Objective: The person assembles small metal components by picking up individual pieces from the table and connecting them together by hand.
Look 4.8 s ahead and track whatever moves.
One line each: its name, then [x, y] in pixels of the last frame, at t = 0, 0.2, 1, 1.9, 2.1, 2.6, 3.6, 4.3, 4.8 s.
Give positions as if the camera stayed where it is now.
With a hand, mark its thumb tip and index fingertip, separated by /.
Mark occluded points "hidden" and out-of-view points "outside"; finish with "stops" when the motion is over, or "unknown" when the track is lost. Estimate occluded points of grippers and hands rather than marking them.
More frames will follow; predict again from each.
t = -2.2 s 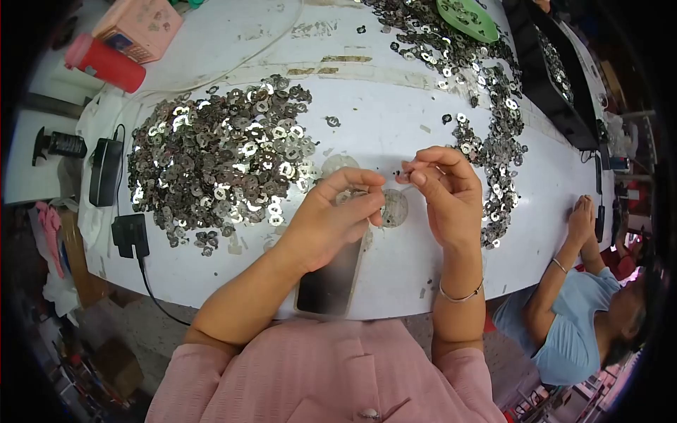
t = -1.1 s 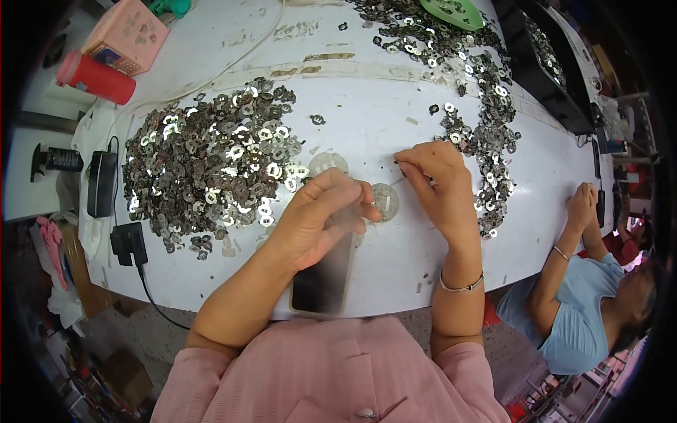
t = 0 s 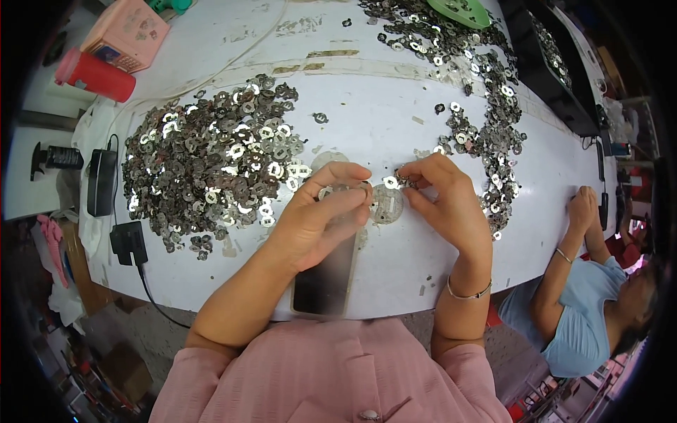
handful of assembled metal pieces: [333, 194] hidden hidden hidden hidden [337, 193] [327, 196] [334, 189] [335, 210]
small slotted metal washer: [405, 181] [405, 180] [378, 202] hidden hidden hidden hidden hidden hidden
small slotted metal washer: hidden hidden hidden [398, 174] [394, 186] [364, 184] hidden hidden hidden
small dark metal clip: hidden hidden hidden hidden hidden hidden [374, 171] [378, 167] [362, 182]
left hand: [357, 190]/[360, 177] [361, 203]/[368, 187] [365, 195]/[372, 199] [354, 186]/[361, 187] [362, 191]/[377, 187] [367, 194]/[364, 189] [332, 160]/[332, 174] [365, 183]/[366, 172] [354, 179]/[349, 175]
right hand: [415, 193]/[409, 174] [417, 187]/[418, 166] [389, 204]/[398, 195] [405, 190]/[405, 164] [400, 205]/[400, 175] [411, 180]/[409, 156] [386, 180]/[386, 170] [391, 167]/[386, 165] [373, 189]/[370, 176]

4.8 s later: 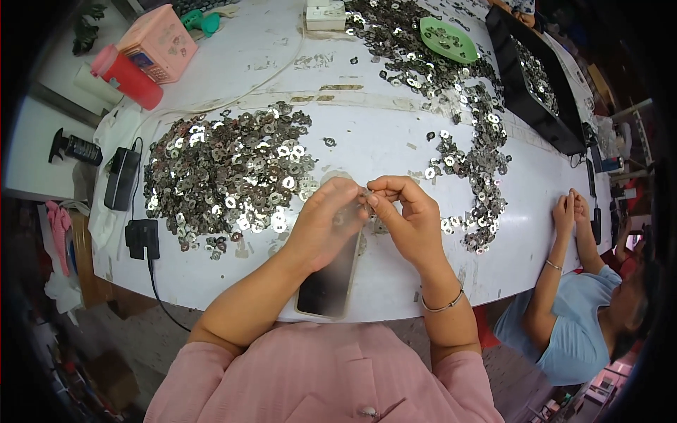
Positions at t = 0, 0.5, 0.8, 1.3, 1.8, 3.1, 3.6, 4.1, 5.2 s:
small dark metal clip: [364, 194] [382, 199] [379, 202] hidden hidden hidden hidden hidden hidden
left hand: [358, 191]/[353, 188] [360, 202]/[363, 195] [369, 205]/[371, 204] [353, 198]/[352, 194] [354, 194]/[361, 200] [365, 210]/[367, 200] [369, 207]/[372, 203] [354, 193]/[347, 203] [350, 193]/[358, 204]
right hand: [373, 200]/[370, 189] [390, 195]/[391, 181] [388, 199]/[391, 183] [414, 191]/[411, 177] [402, 194]/[400, 188] [408, 208]/[404, 200] [391, 207]/[387, 204] [418, 205]/[414, 195] [431, 183]/[423, 171]

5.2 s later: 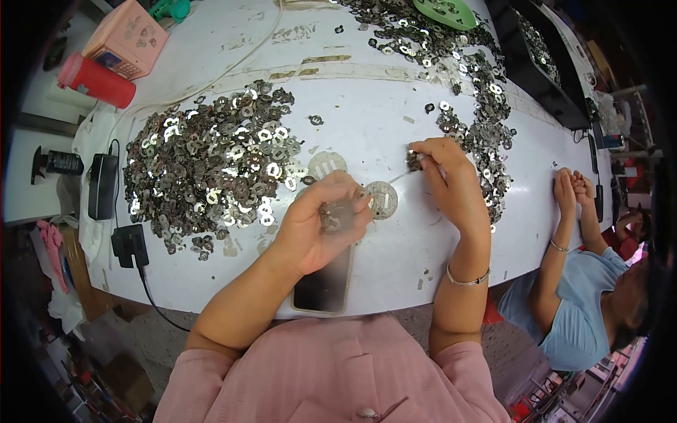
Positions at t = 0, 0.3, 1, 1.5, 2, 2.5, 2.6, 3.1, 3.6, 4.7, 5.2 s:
handful of assembled metal pieces: [335, 216] [334, 219] [346, 222] [340, 221] [343, 221] [346, 221] [344, 219] [343, 216] [345, 194] [341, 191] [345, 217]
small dark metal clip: hidden hidden hidden hidden hidden hidden hidden [407, 168] [374, 187] [384, 176] [371, 185]
left hand: [341, 178]/[351, 190] [338, 177]/[334, 199] [363, 195]/[363, 193] [357, 196]/[359, 183] [356, 196]/[358, 183] [358, 194]/[361, 186] [348, 191]/[354, 182] [351, 193]/[354, 184] [370, 197]/[368, 187] [362, 187]/[363, 185] [363, 190]/[366, 188]
right hand: [432, 161]/[422, 147] [422, 168]/[416, 155] [400, 187]/[394, 173] [416, 177]/[409, 161] [406, 182]/[408, 176] [412, 173]/[409, 162] [429, 160]/[426, 148] [416, 173]/[412, 161] [385, 192]/[379, 183] [397, 169]/[389, 168] [382, 179]/[377, 177]

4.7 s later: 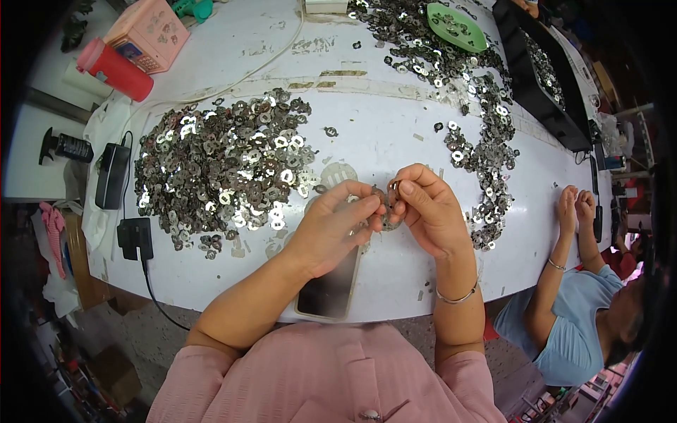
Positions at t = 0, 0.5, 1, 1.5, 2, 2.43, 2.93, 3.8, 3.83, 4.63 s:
handful of assembled metal pieces: [352, 201] [355, 226] [355, 223] [354, 220] [355, 220] [351, 218] [362, 204] hidden hidden hidden
small dark metal clip: [394, 189] [381, 196] [388, 195] [396, 187] [381, 189] [378, 183] hidden hidden hidden hidden
left hand: [373, 198]/[373, 196] [373, 200]/[376, 199] [367, 196]/[370, 191] [364, 191]/[366, 191] [370, 199]/[372, 188] [363, 190]/[363, 183] [353, 172]/[375, 178] [471, 240]/[481, 178] [462, 241]/[475, 183] [286, 308]/[258, 282]
right hand: [406, 183]/[399, 181] [391, 192]/[386, 189] [395, 204]/[391, 185] [405, 187]/[399, 175] [393, 194]/[392, 180] [385, 196]/[386, 171] [410, 175]/[401, 159] [446, 215]/[423, 191] [446, 215]/[425, 193] [595, 102]/[582, 92]

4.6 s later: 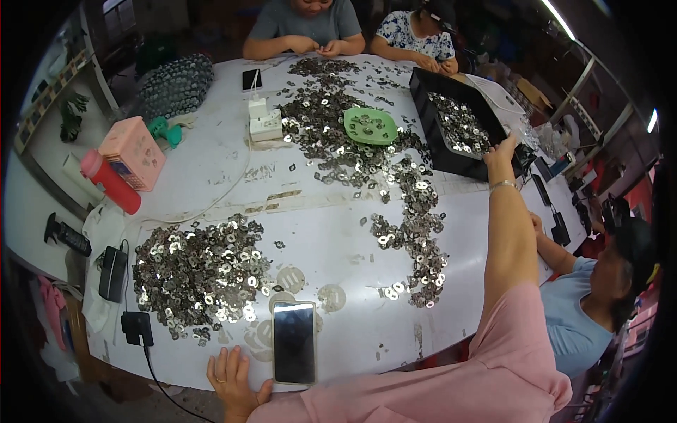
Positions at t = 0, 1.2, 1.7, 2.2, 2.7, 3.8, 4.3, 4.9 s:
left hand: [270, 378]/[244, 358] [370, 356]/[411, 341] [364, 356]/[409, 339] [376, 353]/[403, 339] [373, 356]/[398, 341] [381, 363]/[407, 345] [388, 365]/[411, 336] [327, 321]/[336, 289]
right hand: [512, 129]/[500, 127] [403, 380]/[405, 375] [401, 341]/[403, 335] [378, 329]/[375, 325] [365, 342]/[363, 338] [341, 351]/[337, 348] [399, 370]/[397, 369] [382, 296]/[375, 286]

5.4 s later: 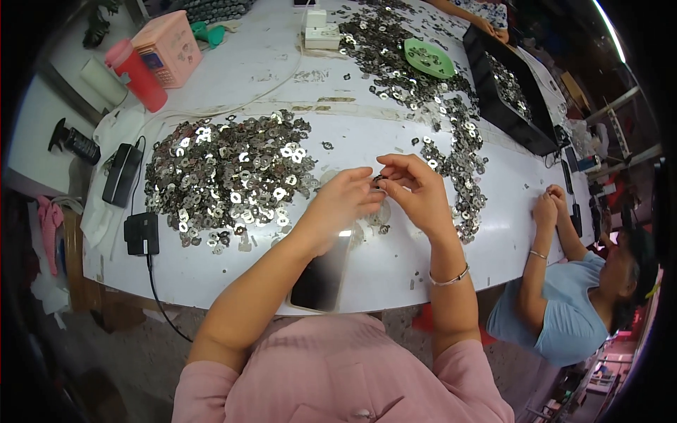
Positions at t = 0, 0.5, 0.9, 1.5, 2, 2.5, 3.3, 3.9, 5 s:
round shiny metal disc: [377, 182] [352, 182] [360, 187] [356, 189] [359, 190] [361, 190] [356, 187] [355, 187] [355, 198]
small dark metal clip: hidden hidden hidden hidden hidden hidden [379, 180] [379, 184] [363, 196]
left hand: [365, 187]/[371, 173] [347, 187]/[348, 167] [357, 197]/[358, 176] [352, 196]/[354, 179] [354, 193]/[356, 178] [356, 196]/[355, 177] [348, 185]/[354, 171] [344, 180]/[355, 173] [364, 200]/[363, 193]
right hand: [385, 186]/[382, 164] [378, 192]/[374, 172] [371, 193]/[368, 175] [367, 200]/[365, 180] [368, 199]/[367, 185] [371, 202]/[373, 191] [382, 185]/[379, 170] [382, 187]/[378, 175] [376, 199]/[375, 186]

